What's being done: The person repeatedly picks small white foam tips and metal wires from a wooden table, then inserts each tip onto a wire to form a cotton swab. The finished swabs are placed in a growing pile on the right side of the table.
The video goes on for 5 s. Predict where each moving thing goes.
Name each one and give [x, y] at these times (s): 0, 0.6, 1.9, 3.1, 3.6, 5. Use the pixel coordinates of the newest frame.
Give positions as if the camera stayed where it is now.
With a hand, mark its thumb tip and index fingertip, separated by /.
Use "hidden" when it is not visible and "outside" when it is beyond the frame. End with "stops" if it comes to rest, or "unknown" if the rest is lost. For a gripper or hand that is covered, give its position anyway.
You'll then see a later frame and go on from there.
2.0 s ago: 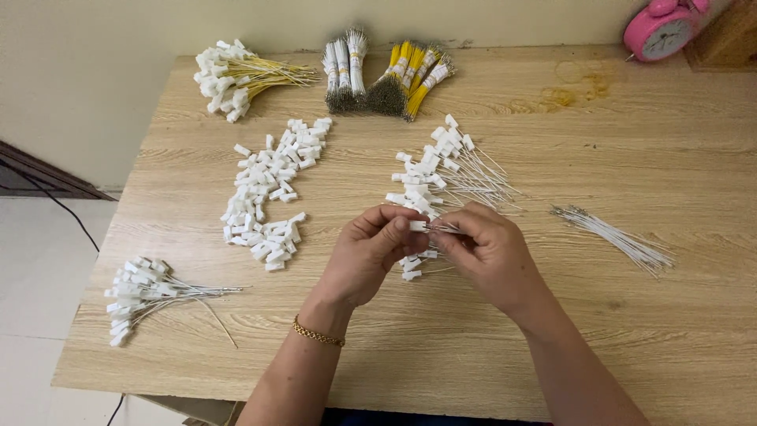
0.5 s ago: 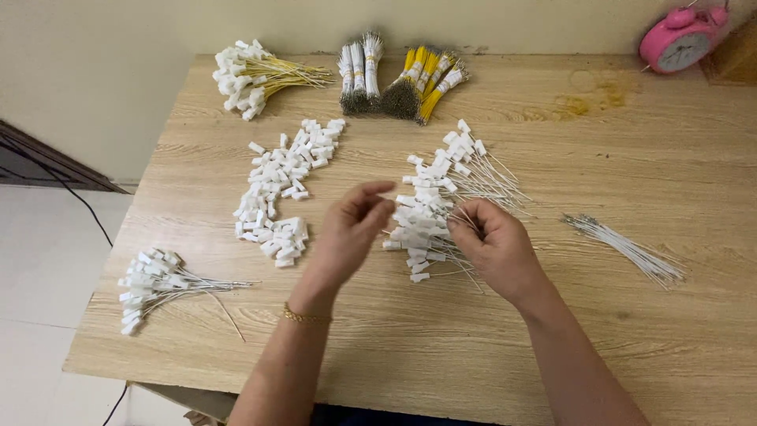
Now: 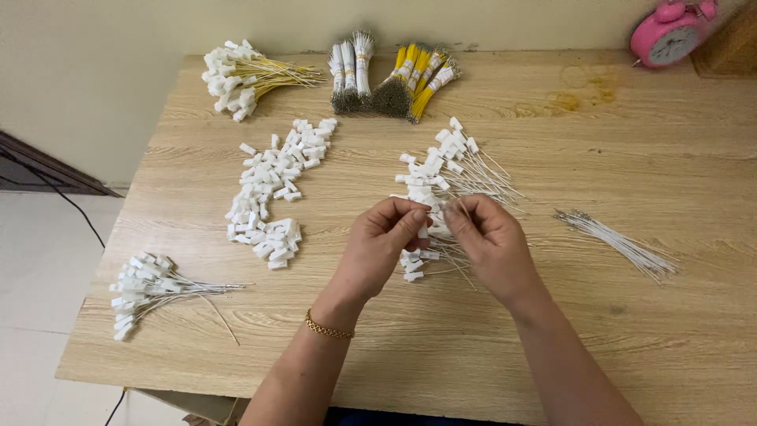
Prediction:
small bunch of thin wires: [461, 209] [453, 221] [449, 208] [458, 213] [455, 225] [444, 213]
white foam tip: hidden [411, 209] [364, 227] stops
left hand: [420, 213]/[426, 217] [392, 200]/[406, 197] [348, 185]/[336, 169] [344, 195]/[342, 187] [400, 209]/[409, 192] [359, 209]/[342, 181]
right hand: [448, 217]/[447, 221] [439, 227]/[438, 221] [445, 211]/[440, 211] [452, 220]/[447, 216] [441, 230]/[439, 229] [443, 216]/[437, 206]

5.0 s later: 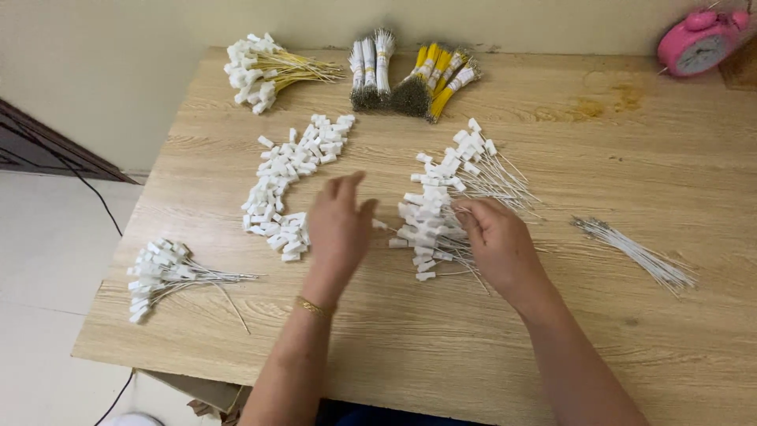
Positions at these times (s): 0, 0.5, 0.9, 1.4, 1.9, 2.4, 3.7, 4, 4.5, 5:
small bunch of thin wires: [461, 211] [463, 209] [470, 212] [464, 217] [469, 221] [472, 220] [469, 199] [479, 206] [479, 206] [477, 218]
white foam tip: hidden hidden hidden [335, 206] [335, 206] [335, 206] hidden hidden [396, 204] [442, 214]
left hand: [375, 203]/[359, 174] [347, 200]/[337, 196] [353, 187]/[346, 184] [440, 215]/[447, 216] [411, 199]/[426, 191] [412, 203]/[425, 203] [331, 210]/[327, 205] [336, 207]/[338, 208] [385, 211]/[382, 204] [427, 219]/[436, 211]
right hand: [461, 214]/[455, 204] [467, 214]/[468, 216] [466, 222]/[464, 216] [462, 228]/[461, 219] [458, 229]/[456, 222] [461, 228]/[467, 216] [469, 205]/[463, 198] [477, 210]/[483, 205] [477, 215]/[475, 211] [471, 225]/[472, 221]

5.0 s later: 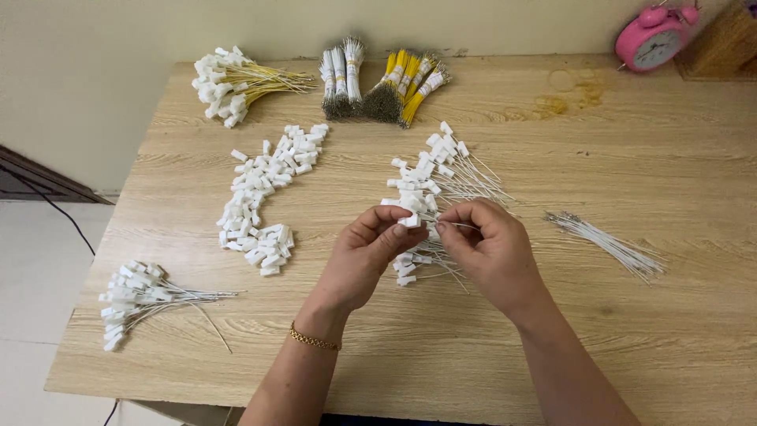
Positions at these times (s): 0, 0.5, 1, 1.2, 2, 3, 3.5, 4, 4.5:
small bunch of thin wires: [447, 222] [443, 226] [430, 231] [436, 231] hidden hidden hidden hidden hidden
thick bunch of white wires: [603, 241] [603, 241] [603, 241] [603, 241] [603, 241] [629, 217] [658, 193] [756, 182] [736, 158]
white foam tip: hidden hidden hidden hidden hidden [307, 216] [315, 221] [325, 225] hidden
left hand: [400, 226]/[408, 218] [396, 227]/[404, 216] [397, 226]/[404, 214] [401, 228]/[406, 215] [301, 225]/[283, 195] [307, 219]/[305, 204] [327, 221]/[321, 208] [335, 225]/[331, 212] [341, 224]/[345, 205]
right hand: [442, 229]/[442, 225] [438, 234]/[441, 224] [429, 240]/[426, 231] [431, 234]/[433, 230] [436, 214]/[436, 207] [625, 216]/[626, 219] [641, 204]/[635, 202] [744, 172]/[731, 165] [704, 169]/[692, 161]

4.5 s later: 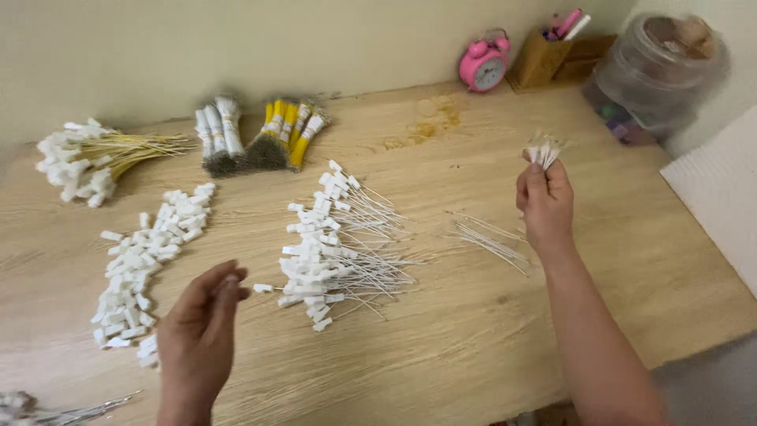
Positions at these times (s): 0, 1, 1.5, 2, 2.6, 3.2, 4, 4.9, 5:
thick bunch of white wires: [543, 157] [330, 262] [328, 258] [330, 263] [324, 262] [369, 212] [338, 254] [320, 270] [319, 269]
white foam tip: hidden [193, 327] [193, 327] [193, 327] [193, 327] [193, 327] hidden [306, 267] [305, 269]
left hand: [234, 287]/[234, 267] [316, 269]/[325, 266] [314, 269]/[322, 267] [293, 266]/[305, 248] [302, 267]/[307, 260] [315, 282]/[303, 264] [275, 273]/[280, 259] [294, 259]/[303, 261] [294, 260]/[304, 261]
right hand: [534, 166]/[525, 161] [333, 270]/[333, 261] [332, 266]/[328, 264] [335, 269]/[335, 268] [328, 268]/[330, 266] [370, 216]/[364, 223] [343, 259]/[340, 264] [325, 272]/[335, 273] [325, 272]/[336, 275]

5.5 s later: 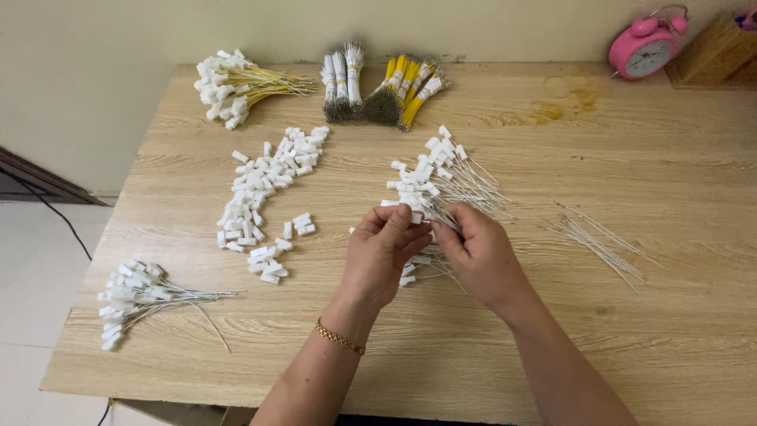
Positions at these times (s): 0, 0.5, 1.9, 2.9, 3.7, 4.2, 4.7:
thick bunch of white wires: [445, 217] [433, 225] [463, 215] [466, 220] [459, 225] [450, 230] [473, 202]
white foam tip: hidden hidden hidden [412, 212] [420, 225] [423, 226] hidden
left hand: [400, 208]/[406, 213] [407, 218]/[411, 222] [425, 216]/[430, 210] [407, 215]/[412, 199] [406, 221]/[419, 217] [407, 220]/[415, 214] [312, 228]/[313, 218]
right hand: [436, 225]/[439, 225] [428, 232]/[433, 231] [446, 224]/[443, 223] [443, 227]/[444, 228] [436, 235]/[441, 233] [437, 234]/[442, 239] [460, 207]/[449, 202]

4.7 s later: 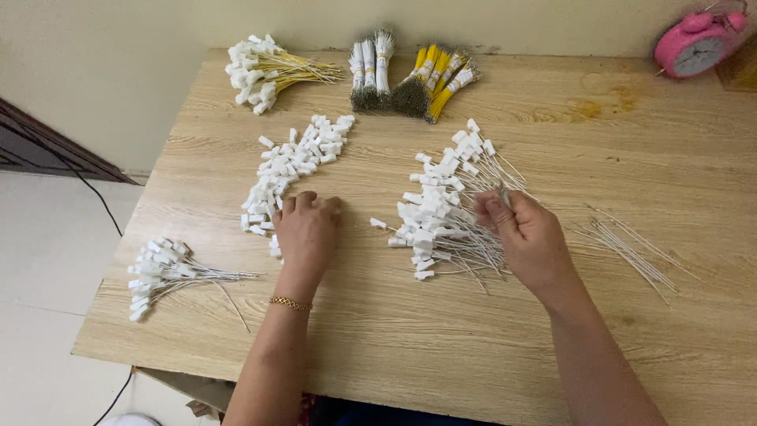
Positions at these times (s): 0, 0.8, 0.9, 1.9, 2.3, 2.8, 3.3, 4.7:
thick bunch of white wires: [503, 198] [487, 220] [488, 215] [483, 217] [483, 217] [468, 208] [497, 196] [485, 214]
white foam tip: hidden [458, 213] [457, 213] [443, 218] [445, 219] hidden hidden hidden
white foam tip: hidden [339, 191] [339, 191] [339, 191] [339, 191] [339, 191] hidden [441, 214]
left hand: [335, 215]/[336, 206] [440, 215]/[446, 212] [440, 214]/[446, 215] [431, 214]/[445, 210] [431, 212]/[445, 211] [440, 209]/[449, 206] [340, 191]/[337, 189] [436, 214]/[440, 206]
right hand: [489, 202]/[477, 197] [467, 227]/[465, 226] [470, 222]/[467, 223] [468, 227]/[471, 219] [465, 225]/[470, 227] [460, 217]/[465, 225] [487, 203]/[488, 210] [467, 224]/[469, 217]

